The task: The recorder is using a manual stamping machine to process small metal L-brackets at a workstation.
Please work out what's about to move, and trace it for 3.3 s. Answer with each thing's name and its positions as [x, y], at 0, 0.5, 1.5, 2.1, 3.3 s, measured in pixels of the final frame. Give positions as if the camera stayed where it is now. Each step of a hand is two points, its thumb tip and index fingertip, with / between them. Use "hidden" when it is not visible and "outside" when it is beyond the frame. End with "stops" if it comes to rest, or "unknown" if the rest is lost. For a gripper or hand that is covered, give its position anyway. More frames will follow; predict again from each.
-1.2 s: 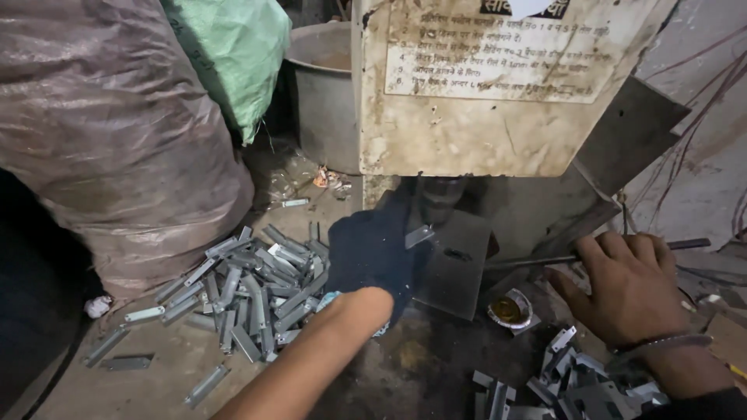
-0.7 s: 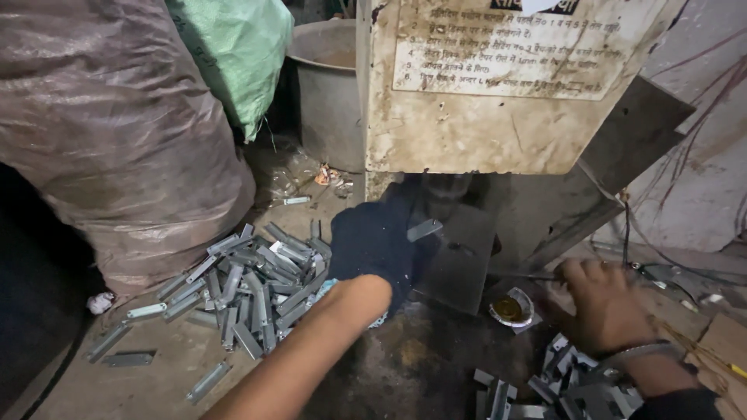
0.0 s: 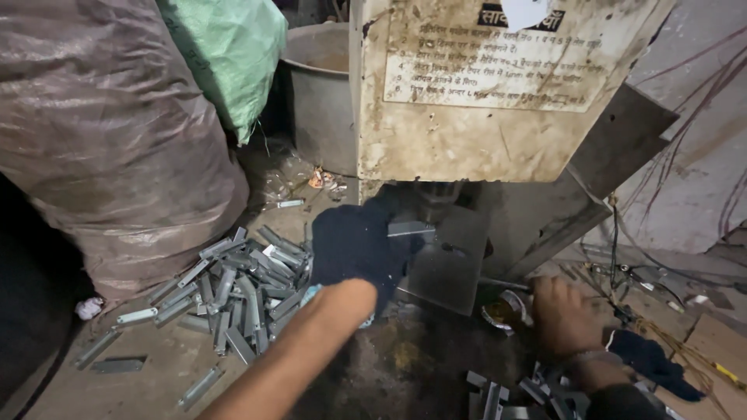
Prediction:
small metal L-bracket: [411, 230] [406, 224] [402, 238] [412, 249] [399, 231]
dark metal machine lever: [535, 289] [513, 297] [580, 255] [580, 254] [554, 278]
left hand: [420, 239]/[404, 208] [415, 234]/[391, 209] [412, 253]/[387, 217] [400, 259]/[383, 223] [387, 233]/[370, 201]
right hand: [533, 312]/[543, 284] [498, 328]/[519, 298] [543, 280]/[568, 243] [544, 280]/[565, 240] [523, 316]/[552, 276]

